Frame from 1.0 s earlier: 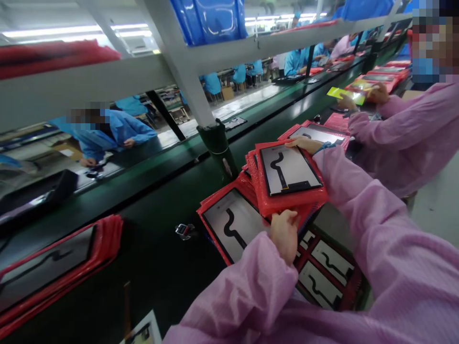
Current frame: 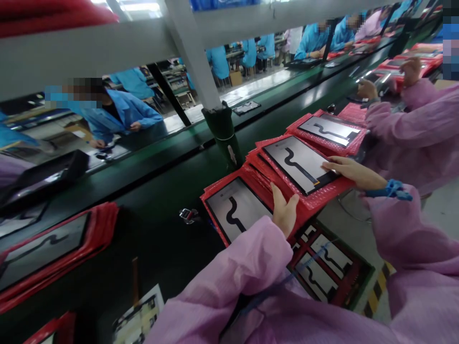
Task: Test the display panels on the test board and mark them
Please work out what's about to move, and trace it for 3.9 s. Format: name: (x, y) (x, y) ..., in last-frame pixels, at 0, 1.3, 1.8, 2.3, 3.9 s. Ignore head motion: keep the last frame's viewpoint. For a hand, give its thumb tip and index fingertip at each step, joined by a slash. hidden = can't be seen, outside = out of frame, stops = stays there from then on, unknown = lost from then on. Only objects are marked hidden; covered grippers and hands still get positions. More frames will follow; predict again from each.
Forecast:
stack of display panels in red bubble wrap: (300, 170) (291, 173) (290, 171) (279, 185) (246, 217)
display panel with black flex cable: (300, 163) (291, 167) (290, 162) (278, 174) (247, 210)
left hand: (296, 193)/(278, 180) (282, 176)/(273, 173) unknown
right hand: (320, 164)/(321, 165) (315, 166)/(317, 165) (317, 164)/(315, 166) (312, 180)/(310, 170) (268, 260)/(265, 249)

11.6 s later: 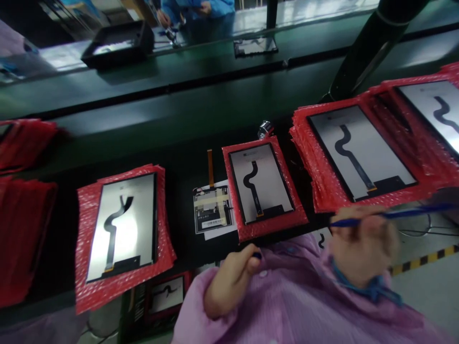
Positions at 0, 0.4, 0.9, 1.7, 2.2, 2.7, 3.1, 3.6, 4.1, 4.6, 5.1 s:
blue marker pen: (391, 215) (286, 203) (284, 203) (421, 168) (443, 234) (309, 228) (294, 238) (297, 196) (299, 167) stops
orange test board ribbon cable: (210, 167) (210, 167) (210, 167) (210, 167) (210, 167) (210, 167) (210, 167) (210, 167) (206, 164) (211, 170) (226, 182)
left hand: (259, 252)/(260, 263) (253, 230)/(253, 227) (252, 230)/(252, 227) (250, 230)/(248, 224) (267, 245)/(269, 239) (279, 258)/(284, 250) (269, 254)/(258, 223) (214, 173)/(204, 164) (206, 162)/(193, 149) (211, 162)/(215, 164) (228, 179)/(231, 186)
right hand: (344, 221)/(318, 224) (268, 198)/(275, 209) (267, 200)/(275, 210) (385, 167)/(398, 181) (394, 222)/(376, 220) (286, 226)/(291, 244) (265, 239)/(251, 239) (277, 172)/(281, 150) (250, 191)/(248, 165) (245, 187)/(240, 159) (240, 181)/(246, 188)

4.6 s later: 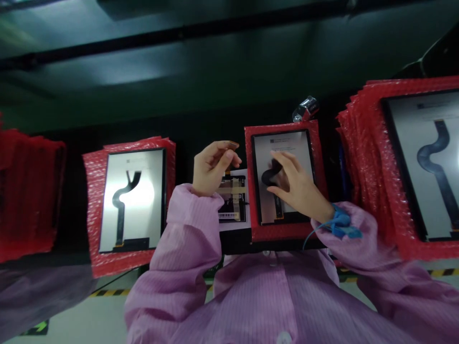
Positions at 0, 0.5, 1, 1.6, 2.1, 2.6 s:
orange test board ribbon cable: (231, 159) (247, 175) (250, 177) (251, 177) (249, 179) (234, 171)
left hand: (234, 150)/(236, 151) (250, 173)/(251, 181) (254, 177)/(253, 185) (255, 177)/(253, 185) (257, 181)/(255, 184) (224, 178)/(226, 169)
right hand: (268, 185)/(269, 150) (266, 180)/(271, 189) (263, 180)/(265, 187) (262, 180)/(262, 185) (260, 185)/(261, 188) (271, 185)/(267, 169)

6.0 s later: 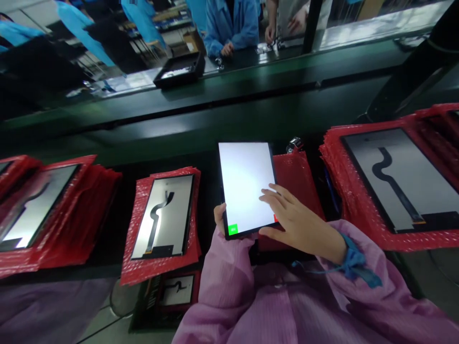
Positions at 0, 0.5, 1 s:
right hand: (259, 230)/(259, 200) (244, 197)/(241, 175) (265, 219)/(265, 195)

